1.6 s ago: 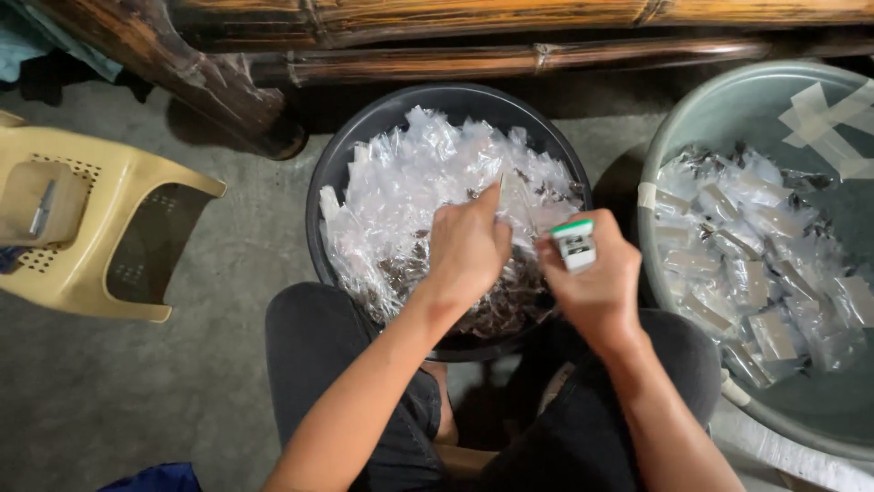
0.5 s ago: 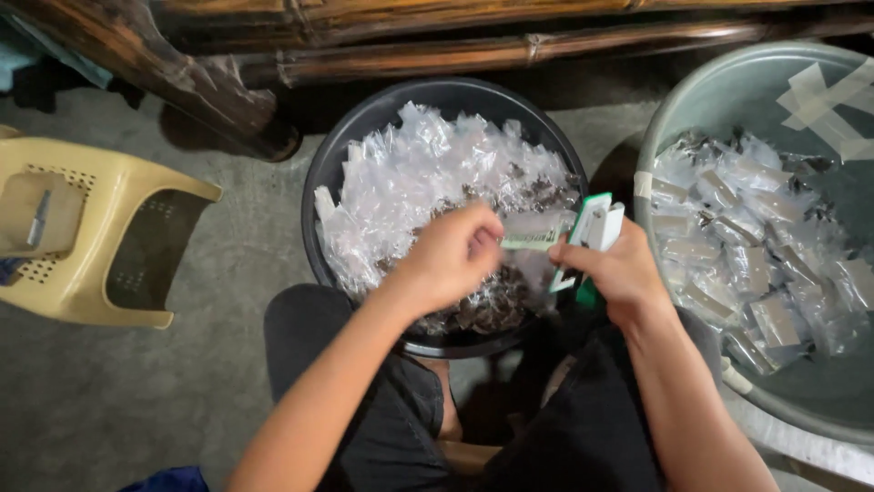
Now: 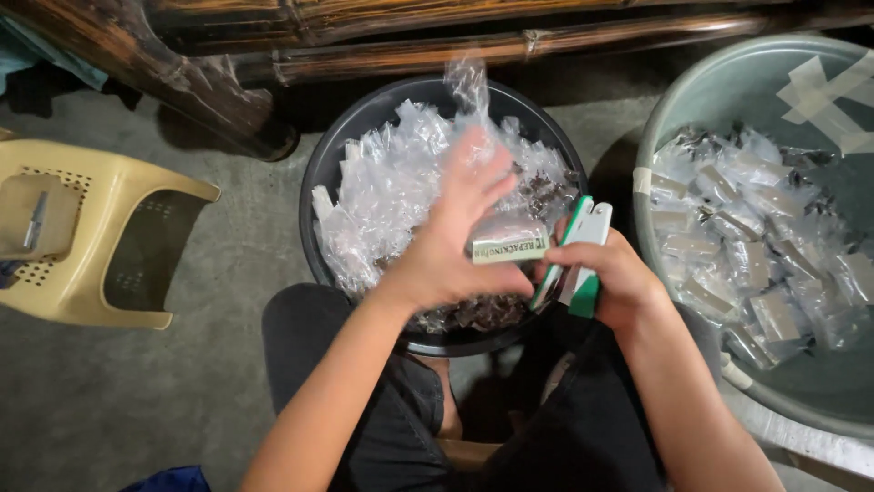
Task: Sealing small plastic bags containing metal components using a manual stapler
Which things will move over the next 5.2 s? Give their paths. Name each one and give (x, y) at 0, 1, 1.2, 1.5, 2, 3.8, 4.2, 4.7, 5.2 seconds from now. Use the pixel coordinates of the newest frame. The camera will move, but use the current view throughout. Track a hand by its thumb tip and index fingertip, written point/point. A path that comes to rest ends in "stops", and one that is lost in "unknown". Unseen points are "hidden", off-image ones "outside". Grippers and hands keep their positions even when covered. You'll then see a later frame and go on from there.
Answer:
green and white stapler: (576, 254) outside outside (793, 254) (706, 427) (687, 246) (665, 202) (580, 175) (620, 216)
bunch of small clear bags with paper label: (509, 242) (851, 159) outside (827, 219) hidden hidden hidden hidden hidden
bunch of small clear bags with paper label: hidden hidden hidden hidden hidden (662, 182) (614, 186) (484, 170) (512, 218)
left hand: (525, 274)/(496, 148) (526, 297)/(534, 278) (507, 310)/(511, 289) (477, 315)/(481, 298) (477, 329)/(479, 311) (385, 175)/(373, 188) (395, 176)/(391, 173) (493, 222)/(470, 205) (522, 272)/(538, 225)

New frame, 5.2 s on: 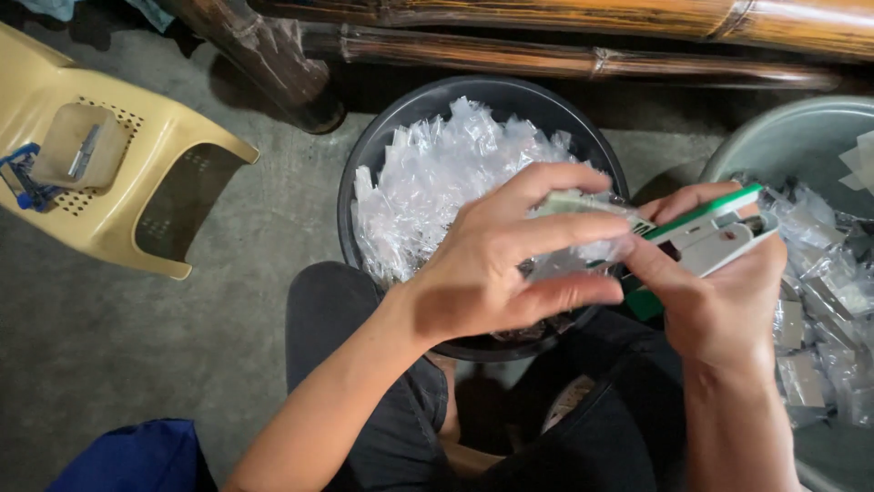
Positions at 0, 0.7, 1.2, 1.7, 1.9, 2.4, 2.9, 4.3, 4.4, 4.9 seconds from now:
green and white stapler: (696, 242) (646, 219) (638, 223) (681, 221) (657, 217) (609, 211) (726, 235) (624, 228) (638, 224) (687, 240)
bunch of small clear bags with paper label: (584, 225) (572, 263) (554, 227) (592, 217) (566, 227) (546, 204) (600, 263) (557, 251) (569, 258) (539, 271)
left hand: (596, 281)/(623, 235) (577, 266)/(568, 261) (559, 226)/(559, 212) (402, 224)/(399, 229) (427, 194)/(424, 197) (536, 227)/(516, 231) (582, 238)/(616, 241) (547, 253)/(556, 256) (565, 261)/(571, 259) (521, 267)/(536, 259)
right hand: (617, 236)/(660, 218) (661, 181)/(631, 202) (590, 226)/(623, 200) (627, 215)/(665, 202) (603, 218)/(632, 209) (564, 217)/(594, 212) (634, 237)/(680, 221) (640, 191)/(624, 217) (653, 183)/(634, 215) (695, 190)/(687, 213)

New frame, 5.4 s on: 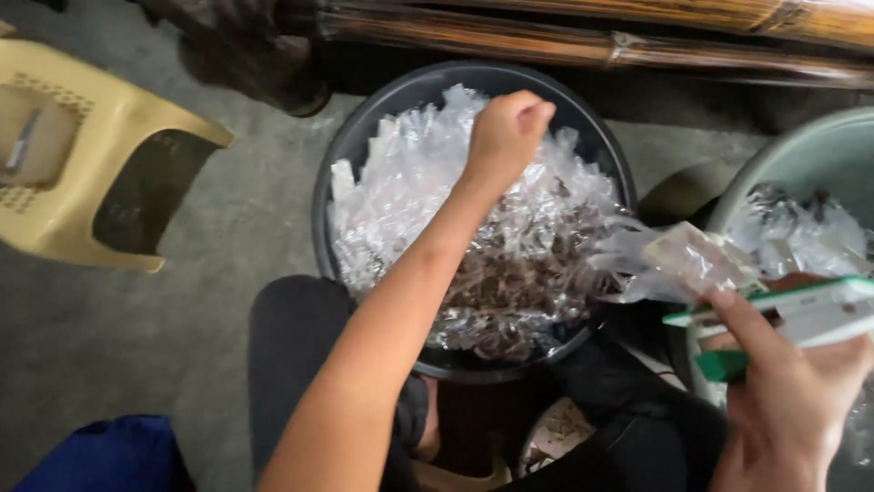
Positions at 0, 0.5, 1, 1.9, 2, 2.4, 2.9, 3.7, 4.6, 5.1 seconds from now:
green and white stapler: (778, 318) (795, 327) (805, 336) (697, 277) (715, 299) (729, 357) (703, 352) (699, 261) (666, 294) (654, 311)
bunch of small clear bags with paper label: (676, 262) (684, 267) (694, 270) (591, 255) (606, 277) (587, 356) (563, 318) (565, 316) (549, 331) (561, 294)
left hand: (553, 115)/(538, 136) (505, 185)/(502, 180) (524, 201)/(504, 198) (628, 396)/(600, 348) (635, 458)/(577, 402) (605, 338)/(643, 391) (584, 333)/(573, 266) (562, 316)/(556, 304) (550, 307)/(541, 294) (590, 363)/(540, 245)
right hand: (714, 283)/(775, 284) (737, 290)/(782, 297) (745, 291)/(790, 307) (616, 260)/(654, 260) (620, 279)/(682, 271) (621, 338)/(687, 316) (609, 328)/(675, 312) (709, 214)/(680, 249) (707, 253)/(674, 267) (585, 301)/(620, 296)

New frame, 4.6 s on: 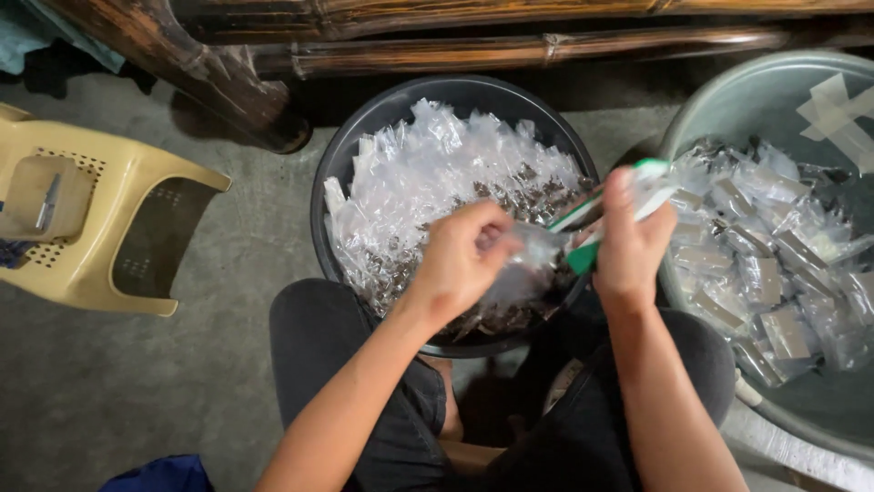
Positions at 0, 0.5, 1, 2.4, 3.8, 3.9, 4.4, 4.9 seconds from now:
green and white stapler: (615, 212) (610, 231) (571, 245) (580, 249) outside outside (835, 387) hidden
bunch of small clear bags with paper label: (526, 260) (530, 228) (512, 245) (525, 290) (873, 206) outside (724, 271) (724, 271)
left hand: (523, 240)/(514, 230) (555, 262)/(503, 185) (486, 249)/(487, 229) (543, 285)/(555, 196) (514, 315)/(518, 302) (510, 318)/(512, 301) (481, 330)/(483, 313) (457, 342)/(455, 327)
right hand: (636, 169)/(617, 190) (553, 236)/(581, 226) (548, 252)/(564, 237) (561, 267)/(578, 246) unknown

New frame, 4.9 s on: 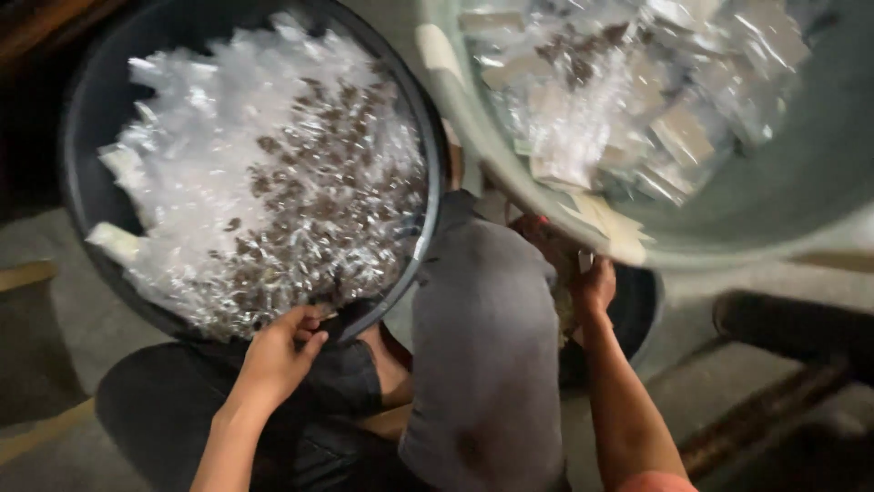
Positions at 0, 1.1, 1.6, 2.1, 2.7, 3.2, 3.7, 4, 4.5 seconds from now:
green and white stapler: hidden hidden hidden (413, 155) (379, 95) (300, 137) (122, 220) (150, 264) (218, 156)
bunch of small clear bags with paper label: hidden hidden hidden (234, 201) (305, 104) (253, 202) outside outside (106, 301)
left hand: (322, 337)/(319, 318) (365, 195)/(337, 157) (368, 276)/(355, 236) (158, 268)/(143, 268) (269, 138)/(263, 140) (140, 166)/(111, 175) outside outside (128, 301)/(87, 313)

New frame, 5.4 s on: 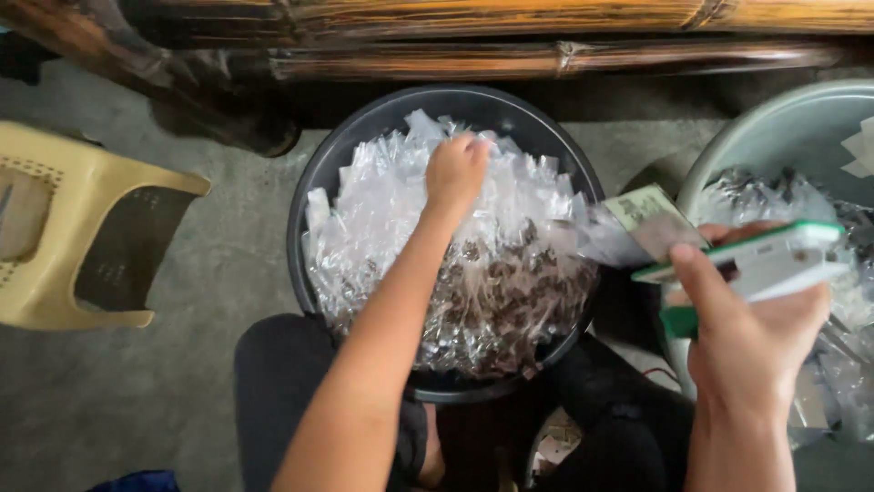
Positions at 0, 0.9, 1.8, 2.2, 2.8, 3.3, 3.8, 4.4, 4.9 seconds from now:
green and white stapler: (748, 269) (638, 250) (764, 357) (609, 258) (690, 273) (702, 283) (735, 306) (705, 290) (617, 266)
bunch of small clear bags with paper label: (635, 228) (535, 253) (534, 322) (533, 323) (604, 330) (612, 262) (639, 256) (612, 261) (517, 280)
left hand: (492, 143)/(469, 162) (513, 376)/(511, 345) (519, 326)/(511, 296) (542, 329)/(535, 323) (606, 340)/(598, 327) (585, 259)/(595, 245) (463, 194)/(433, 186) (478, 234)/(462, 245) (537, 374)/(519, 348)
right hand: (684, 246)/(731, 235) (561, 248)/(609, 238) (699, 285)/(714, 277) (595, 219)/(600, 258) (707, 236)/(729, 255) (653, 266)/(690, 261) (692, 268)/(749, 261) (647, 273)/(693, 270) (551, 272)/(586, 259)

